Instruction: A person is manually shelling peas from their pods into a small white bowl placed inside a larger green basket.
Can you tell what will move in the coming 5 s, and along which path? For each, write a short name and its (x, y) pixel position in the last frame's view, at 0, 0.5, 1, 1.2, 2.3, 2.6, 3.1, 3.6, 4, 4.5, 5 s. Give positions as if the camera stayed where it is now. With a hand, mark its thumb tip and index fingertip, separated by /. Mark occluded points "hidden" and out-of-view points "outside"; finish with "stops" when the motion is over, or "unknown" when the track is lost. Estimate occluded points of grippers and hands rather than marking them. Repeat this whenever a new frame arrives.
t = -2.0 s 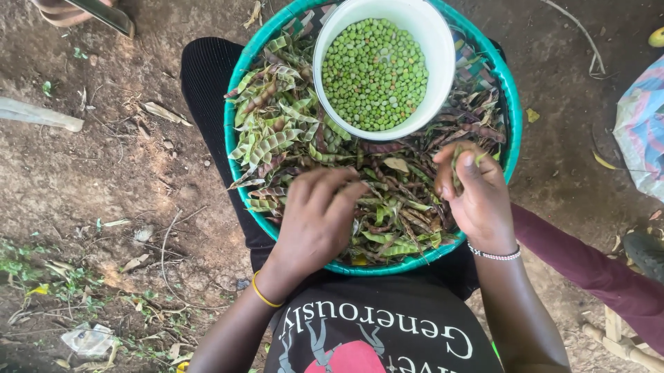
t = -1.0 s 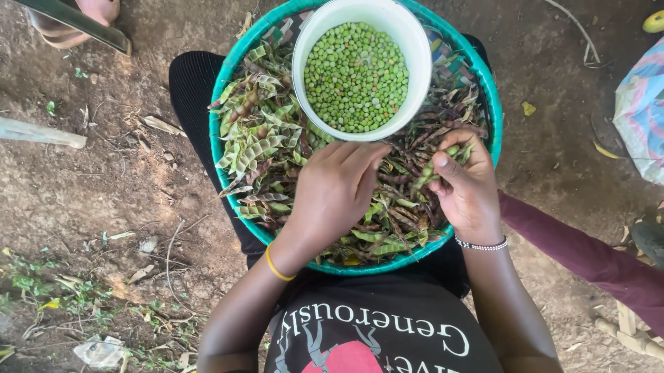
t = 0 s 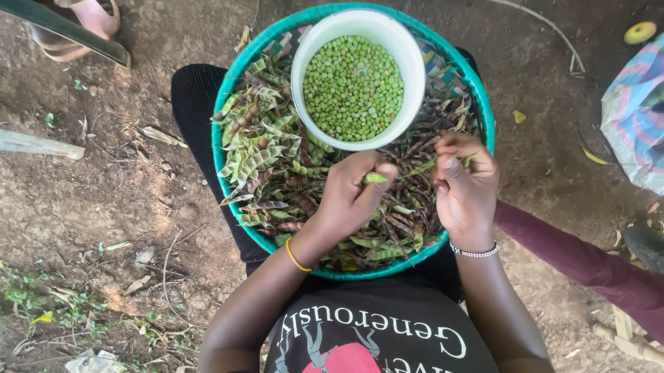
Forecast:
green pea pod: (378, 177) (343, 112) (371, 105) (383, 105) (361, 78) (349, 75) (350, 79) (347, 75) (360, 73) (364, 84) (358, 88)
small bunch of pea pods: (444, 163) (377, 80) (402, 76) (404, 79) (400, 81) (394, 85) (392, 85) (385, 92) (402, 80) stops
left hand: (389, 167)/(387, 181) (345, 106)/(366, 111) (380, 82)/(379, 100) (378, 86)/(392, 106) (363, 74)/(354, 74) (348, 64)/(352, 68) (351, 69)/(356, 76) (342, 62)/(345, 68) (353, 65)/(363, 60) (357, 78)/(370, 94) (360, 73)/(365, 75)
right hand: (446, 155)/(446, 153) (351, 81)/(346, 85) (397, 68)/(384, 76) (400, 67)/(383, 81) (370, 76)/(373, 89) (373, 69)/(364, 86) (367, 86)/(363, 89) (355, 102)/(353, 85) (381, 66)/(372, 78) (375, 78)/(377, 80) (379, 77)/(375, 83)

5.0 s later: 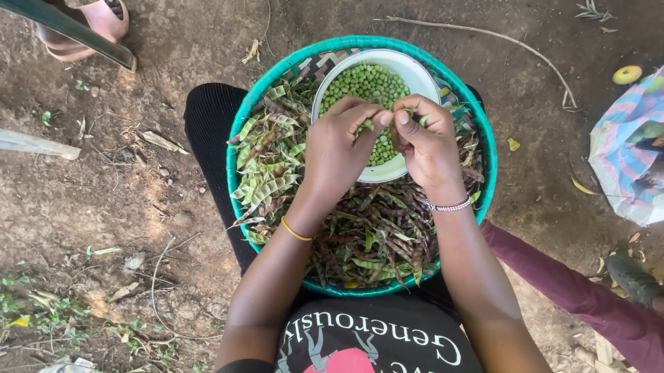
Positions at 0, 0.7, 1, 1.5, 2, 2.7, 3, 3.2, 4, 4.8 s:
small bunch of pea pods: (419, 120) (423, 124) (418, 118) (418, 129) (416, 127) (415, 122) (428, 116) (428, 116) (426, 123) (440, 106)
left hand: (383, 111)/(386, 112) (359, 95)/(374, 104) (359, 103)/(378, 110) (369, 98)/(377, 118) (392, 114)/(388, 106) (380, 108)/(387, 104) (371, 103)/(380, 101) (384, 113)/(389, 106) (385, 106)/(387, 110) (304, 212)/(295, 191)
right hand: (397, 112)/(392, 117) (414, 111)/(420, 121) (410, 107)/(417, 112) (382, 126)/(398, 112) (385, 114)/(384, 115) (386, 122)/(387, 118) (400, 112)/(403, 99) (397, 113)/(406, 98) (391, 111)/(395, 111) (419, 115)/(432, 99)

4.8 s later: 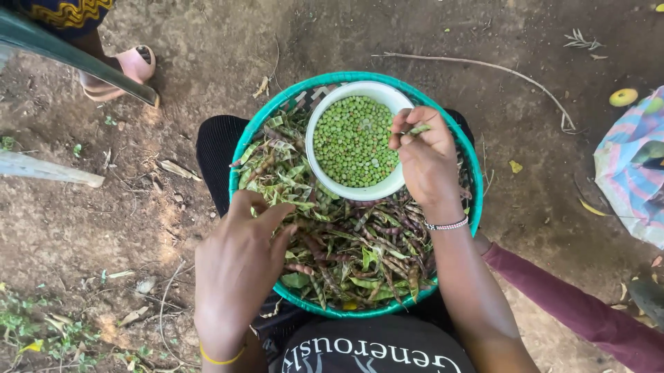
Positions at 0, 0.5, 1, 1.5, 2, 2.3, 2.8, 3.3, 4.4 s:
small bunch of pea pods: (417, 130) (395, 140) (392, 144) (387, 134) (379, 136) (387, 134) (378, 141) stops
left hand: (293, 226)/(286, 208) (392, 151)/(394, 142) (387, 149)/(398, 158) (378, 139)/(385, 134) (374, 133)/(377, 124) (373, 140)/(373, 132) (362, 131)/(371, 136) (363, 132)/(375, 138) (371, 133)/(376, 133)
right hand: (399, 139)/(409, 124) (416, 128)/(398, 111) (408, 128)/(392, 137) (401, 135)/(397, 133) (400, 137)/(395, 132) (391, 140)/(394, 133) (383, 143)/(387, 137) (377, 145)/(384, 143) (392, 136)/(385, 146)

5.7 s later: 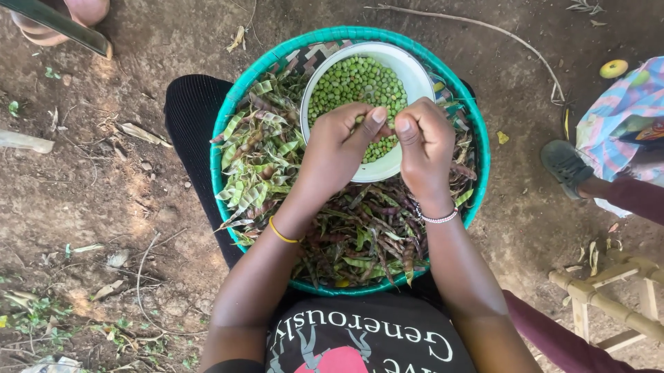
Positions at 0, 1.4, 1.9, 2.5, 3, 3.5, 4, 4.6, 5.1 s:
small bunch of pea pods: (386, 126) (373, 116) (375, 116) (381, 120) (372, 114) (373, 117) (376, 117) (379, 112) (361, 128)
left hand: (379, 107)/(388, 129) (375, 106)/(378, 106) (381, 108)/(383, 107) (381, 117)/(389, 105) (369, 102)/(376, 106) (375, 108)/(369, 119) (360, 111)/(360, 112) (357, 111)/(365, 108) (356, 107)/(360, 101)
right hand: (406, 107)/(394, 132) (383, 121)/(383, 112) (383, 119)/(384, 115) (395, 114)/(394, 111) (385, 121)/(384, 116) (385, 122)/(383, 118) (397, 118)/(398, 112) (401, 115)/(399, 109) (377, 118)/(375, 113)

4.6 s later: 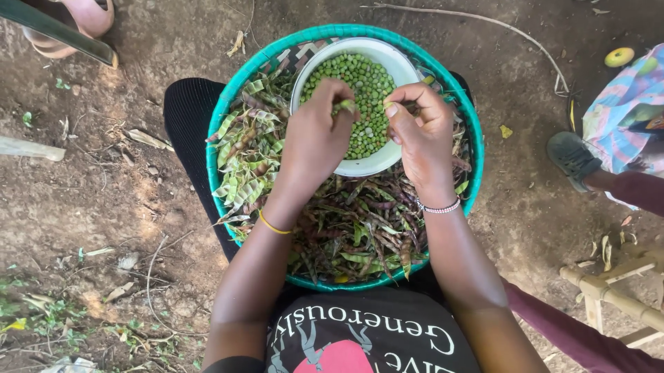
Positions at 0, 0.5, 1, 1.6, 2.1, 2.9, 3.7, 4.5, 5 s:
small bunch of pea pods: (367, 106) (351, 123) (366, 107) (370, 111) (369, 113) (369, 109) (373, 109) (379, 121) (373, 122)
left hand: (345, 106)/(353, 102) (346, 102)/(350, 96) (365, 102)/(370, 99) (377, 104)/(382, 102) (372, 103)/(381, 103) (367, 106)/(371, 97) (363, 105)/(374, 101) (381, 116)/(382, 99) (367, 109)/(375, 102)
right hand: (388, 108)/(387, 102) (365, 112)/(362, 107) (386, 109)/(375, 93) (387, 110)/(390, 101) (386, 109)/(387, 108) (381, 108)/(384, 103) (384, 102)/(390, 89) (396, 102)/(398, 93) (389, 111)/(385, 96)

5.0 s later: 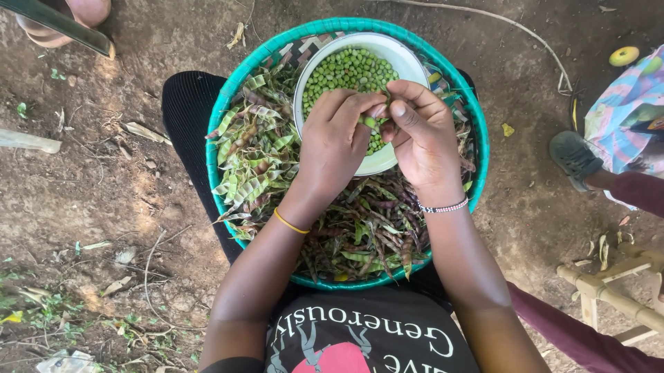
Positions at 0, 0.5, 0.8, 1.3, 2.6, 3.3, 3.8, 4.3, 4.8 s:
small bunch of pea pods: (378, 118) (372, 123) (375, 116) (376, 106) (374, 114) (372, 109) (373, 113) (374, 116) (379, 103)
left hand: (373, 104)/(381, 97) (353, 110)/(372, 106) (352, 109)/(373, 108) (351, 82)/(358, 105) (374, 102)/(383, 109) (373, 102)/(373, 96) (370, 99)/(378, 97) (373, 103)/(383, 105) (379, 103)/(382, 108)
right hand: (394, 106)/(390, 91) (377, 108)/(375, 93) (395, 100)/(383, 94) (392, 99)/(386, 91) (394, 99)/(384, 103) (384, 109)/(389, 95) (408, 93)/(386, 101) (404, 97)/(387, 102) (397, 98)/(390, 98)

